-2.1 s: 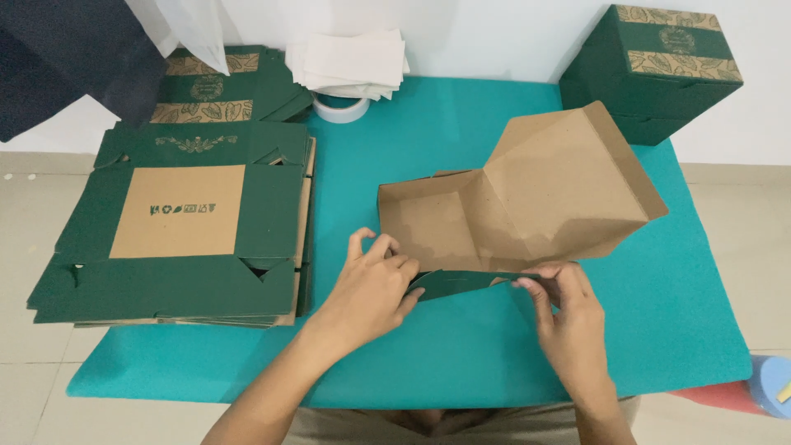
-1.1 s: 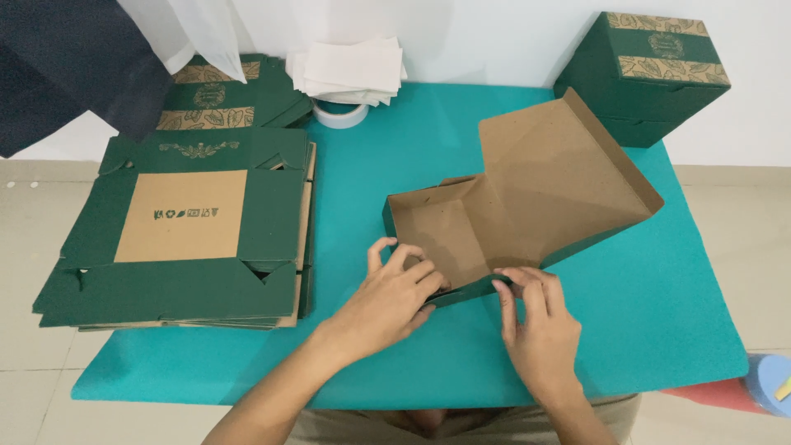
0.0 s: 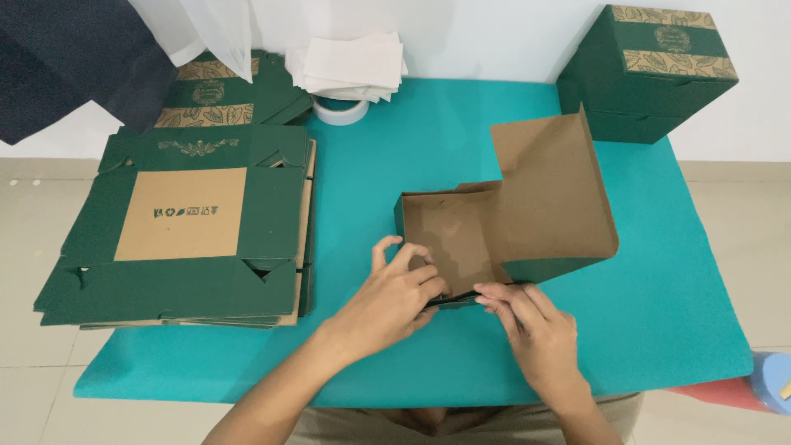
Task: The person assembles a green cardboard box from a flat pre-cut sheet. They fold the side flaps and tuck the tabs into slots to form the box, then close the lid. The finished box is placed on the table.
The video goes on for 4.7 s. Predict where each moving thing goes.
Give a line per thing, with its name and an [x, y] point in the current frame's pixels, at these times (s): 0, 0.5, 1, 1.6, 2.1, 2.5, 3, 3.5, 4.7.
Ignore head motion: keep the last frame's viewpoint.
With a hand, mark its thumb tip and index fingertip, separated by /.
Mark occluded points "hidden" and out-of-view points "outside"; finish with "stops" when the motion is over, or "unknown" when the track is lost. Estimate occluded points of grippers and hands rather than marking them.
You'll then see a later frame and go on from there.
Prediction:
green cardboard box with leaf pattern: [494, 230] [494, 228] [494, 232] [492, 232] [491, 232] [490, 232] [492, 233] [483, 228] [474, 247]
left hand: [435, 308]/[439, 295] [439, 315]/[429, 292] [437, 323]/[427, 316] [422, 316]/[412, 312] [430, 321]/[426, 314] [426, 319]/[427, 314] [446, 320]/[458, 311] [425, 317]/[426, 296] [440, 323]/[425, 259]
right hand: [486, 304]/[481, 289] [496, 305]/[470, 289] [480, 311]/[472, 299] [482, 309]/[474, 300] [481, 311]/[473, 303] [482, 311]/[473, 303] [481, 312]/[471, 306] [502, 298]/[498, 295] [522, 292]/[517, 244]

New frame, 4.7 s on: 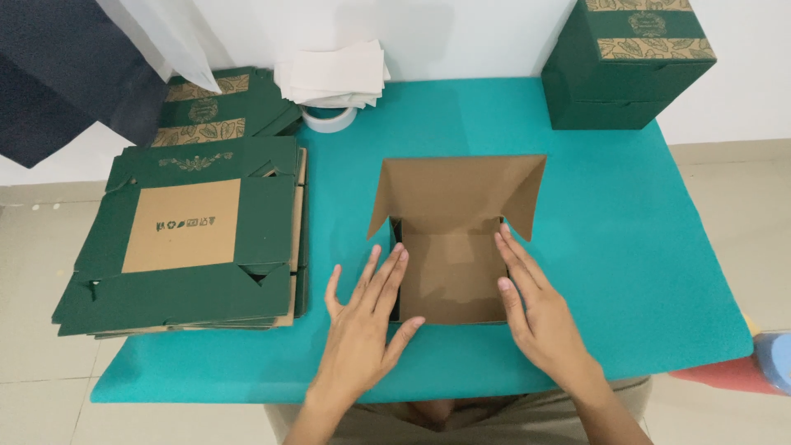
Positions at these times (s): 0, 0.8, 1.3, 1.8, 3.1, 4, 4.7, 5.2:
green cardboard box with leaf pattern: [454, 241] [456, 253] [458, 271] [454, 272] [451, 272] [448, 270] stops
left hand: [423, 316]/[406, 254] [366, 227]/[374, 193] [365, 276]/[381, 246] [378, 310]/[390, 277] [378, 312]/[391, 280] [392, 324]/[399, 291] [393, 326]/[399, 292] [420, 335]/[417, 304]
right hand: [502, 283]/[496, 235] [539, 215]/[540, 157] [546, 265]/[533, 248] [537, 288]/[529, 282] [534, 302]/[517, 287] [516, 316]/[502, 295] [496, 328]/[498, 299] [496, 330]/[502, 304]

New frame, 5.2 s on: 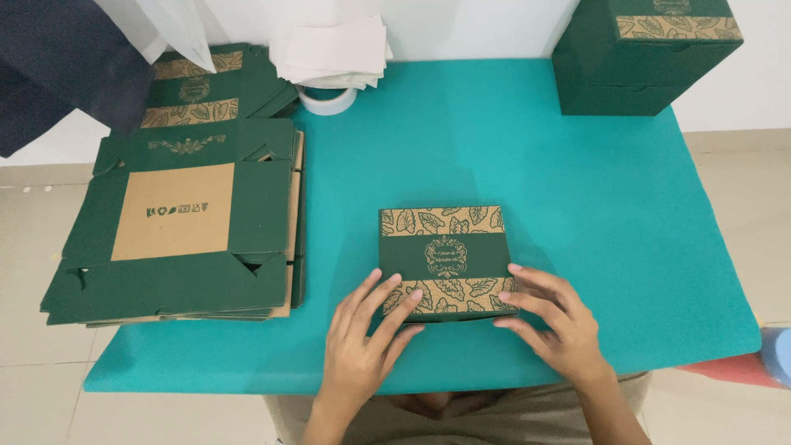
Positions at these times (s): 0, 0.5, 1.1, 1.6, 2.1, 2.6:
green cardboard box with leaf pattern: [446, 262] [445, 261] [444, 260] [443, 259] [444, 260] [510, 217]
left hand: [421, 326]/[417, 295] [413, 321]/[414, 295] [437, 258]/[433, 204] [425, 258]/[410, 209] [360, 320]/[362, 267] [461, 301]/[439, 237]
right hand: [498, 321]/[505, 295] [502, 318]/[502, 299] [452, 262]/[458, 205] [459, 259]/[470, 210] [523, 311]/[526, 258] [571, 289]/[585, 254]

